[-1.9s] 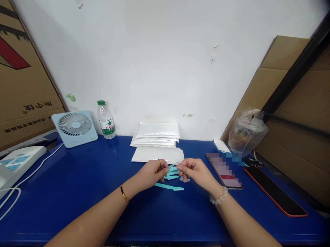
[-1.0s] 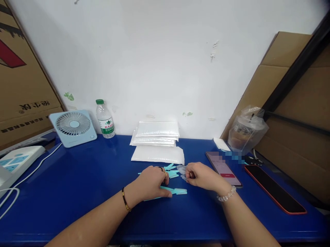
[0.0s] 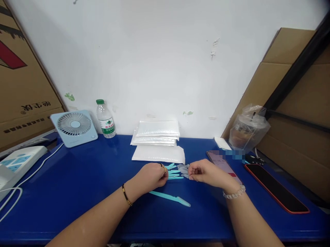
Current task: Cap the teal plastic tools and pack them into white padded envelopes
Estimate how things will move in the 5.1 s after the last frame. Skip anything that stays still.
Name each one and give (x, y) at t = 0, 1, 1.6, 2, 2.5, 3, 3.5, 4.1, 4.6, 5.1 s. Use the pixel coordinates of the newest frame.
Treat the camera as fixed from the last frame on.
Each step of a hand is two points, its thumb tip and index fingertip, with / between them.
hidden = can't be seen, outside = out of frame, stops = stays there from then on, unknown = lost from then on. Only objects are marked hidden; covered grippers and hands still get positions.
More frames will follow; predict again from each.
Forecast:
teal plastic tool: (169, 178) (171, 185) (169, 187) stops
teal plastic tool: hidden hidden (167, 172) (168, 172) (167, 184) stops
teal plastic tool: hidden hidden hidden hidden hidden (165, 166) (165, 161) (168, 160) (169, 166) (166, 181)
clear plastic cap: hidden hidden hidden hidden hidden (184, 168) (186, 158) (182, 160) (177, 166) hidden
left hand: (165, 178)/(165, 181) (167, 184)/(167, 188) (161, 173)/(161, 176) (165, 175)/(165, 178) (164, 179)/(165, 175) (160, 171)/(158, 175) (162, 161)/(163, 165) (164, 159)/(164, 164) (166, 165)/(166, 170) (162, 176)/(161, 175)
right hand: (191, 177)/(191, 180) (184, 187)/(185, 188) (189, 176)/(188, 178) (185, 175)/(184, 178) (186, 174)/(186, 175) (189, 170)/(188, 172) (189, 159)/(188, 160) (186, 158)/(184, 159) (181, 167)/(179, 167) (185, 169)/(186, 171)

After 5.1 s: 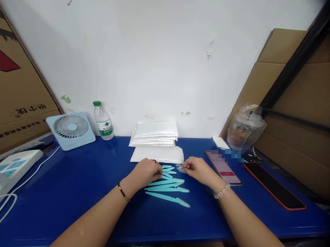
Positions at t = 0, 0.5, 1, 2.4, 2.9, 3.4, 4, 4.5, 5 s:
teal plastic tool: hidden hidden hidden (165, 168) (168, 173) (165, 177) (165, 177) (165, 177) hidden
teal plastic tool: hidden hidden hidden hidden hidden (163, 166) (165, 161) (167, 160) (168, 163)
clear plastic cap: hidden hidden hidden hidden hidden (189, 171) (184, 166) (186, 155) (178, 161)
left hand: (162, 177)/(161, 177) (159, 172)/(158, 175) (160, 170)/(158, 173) (162, 168)/(160, 169) (166, 173)/(164, 174) (160, 168)/(160, 166) (162, 163)/(162, 165) (164, 161)/(164, 163) (166, 163)/(166, 165)
right hand: (185, 170)/(185, 171) (185, 170)/(186, 172) (184, 172)/(183, 174) (185, 169)/(182, 169) (179, 172)/(177, 173) (192, 170)/(190, 172) (186, 165)/(186, 166) (190, 153)/(188, 156) (183, 157)/(181, 161)

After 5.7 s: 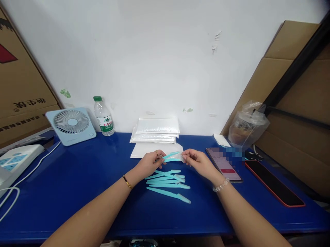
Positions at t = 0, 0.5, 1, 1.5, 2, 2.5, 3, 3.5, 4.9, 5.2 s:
white padded envelope: (157, 150) (157, 150) (157, 150) (157, 150) (157, 150) (157, 150) (157, 150) (157, 150) (156, 169) (154, 164)
teal plastic tool: (167, 156) (169, 159) (165, 169) (165, 169) (165, 169) (165, 169) hidden hidden hidden hidden
teal plastic tool: hidden hidden (162, 159) (162, 161) (166, 161) (168, 160) (168, 167) hidden hidden hidden
bunch of teal plastic tools: hidden hidden hidden hidden hidden hidden (169, 179) (172, 176) (191, 161) (190, 164)
left hand: (164, 159)/(166, 159) (168, 164)/(169, 162) (157, 159)/(161, 155) (157, 161)/(157, 162) (165, 161)/(162, 162) (166, 162)/(163, 163) (166, 190)/(167, 163) (162, 177)/(164, 174) (156, 180)/(163, 155) (154, 169)/(162, 155)
right hand: (184, 156)/(182, 157) (178, 164)/(177, 166) (187, 163)/(178, 154) (183, 160)/(182, 160) (186, 152)/(186, 150) (183, 153)/(185, 157) (175, 163)/(179, 166) (179, 179)/(175, 176) (199, 167)/(199, 168) (202, 167)/(198, 166)

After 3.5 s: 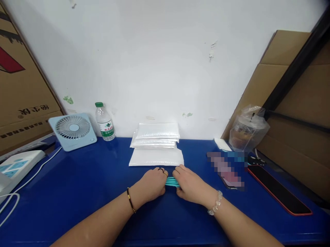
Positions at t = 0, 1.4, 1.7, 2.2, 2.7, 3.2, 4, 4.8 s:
white padded envelope: (156, 157) (156, 175) (154, 170) (158, 172) (144, 163) (132, 158) (140, 177) (203, 132)
bunch of teal plastic tools: (172, 182) (192, 166) (191, 170) (187, 162) (166, 138) hidden hidden hidden
left hand: (162, 184)/(164, 180) (156, 186)/(163, 160) (154, 175)/(162, 161) (160, 177)/(166, 154) (160, 163)/(155, 139) (160, 158)/(137, 131) (155, 152)/(166, 158) (161, 155)/(167, 163)
right hand: (180, 186)/(176, 182) (200, 173)/(200, 173) (203, 173)/(199, 172) (194, 160)/(190, 161) (168, 129)/(168, 134) (144, 133)/(154, 110) (171, 149)/(169, 152) (220, 127)/(219, 128)

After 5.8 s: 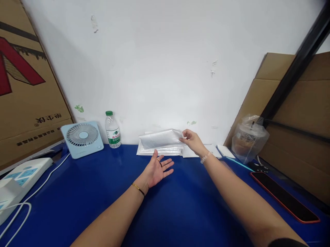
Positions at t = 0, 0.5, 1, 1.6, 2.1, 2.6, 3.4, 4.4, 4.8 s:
white padded envelope: (161, 139) (144, 156) (160, 151) (132, 152) (147, 155) (144, 154) (129, 157) (122, 174) (122, 174)
bunch of teal plastic tools: hidden hidden (177, 178) (176, 165) (177, 177) (178, 179) (179, 177) (196, 189) (196, 189)
left hand: (156, 150)/(166, 154) (141, 147)/(143, 145) (165, 155)/(156, 142) (144, 151)/(139, 140) (130, 144)/(140, 139) (135, 147)/(140, 143) (139, 158)/(136, 143) (171, 174)/(171, 176) (170, 172)/(169, 171)
right hand: (180, 140)/(182, 139) (179, 169)/(174, 168) (175, 162)/(171, 163) (183, 154)/(184, 163) (183, 161)/(184, 168) (179, 163)/(176, 160) (187, 174)/(187, 173) (185, 171)/(185, 172) (188, 171)/(188, 170)

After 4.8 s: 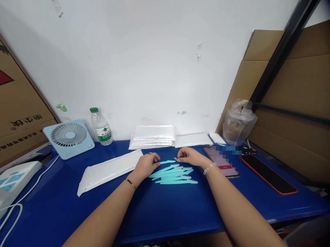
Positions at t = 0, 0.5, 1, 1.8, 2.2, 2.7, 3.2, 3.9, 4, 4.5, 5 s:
left hand: (160, 164)/(160, 163) (163, 168)/(161, 170) (163, 165)/(162, 160) (161, 167)/(159, 167) (169, 172)/(164, 175) (160, 169)/(159, 167) (166, 172)/(164, 174) (163, 169)/(164, 169) (164, 170)/(166, 167) (164, 168)/(159, 178) (160, 170)/(157, 175)
right hand: (178, 161)/(179, 160) (178, 167)/(180, 166) (180, 159)/(179, 158) (184, 164)/(185, 162) (185, 170)/(186, 168) (183, 166)/(184, 163) (180, 171)/(181, 170) (190, 176)/(190, 173) (189, 174)/(189, 173) (192, 176)/(191, 173) (189, 174)/(189, 172)

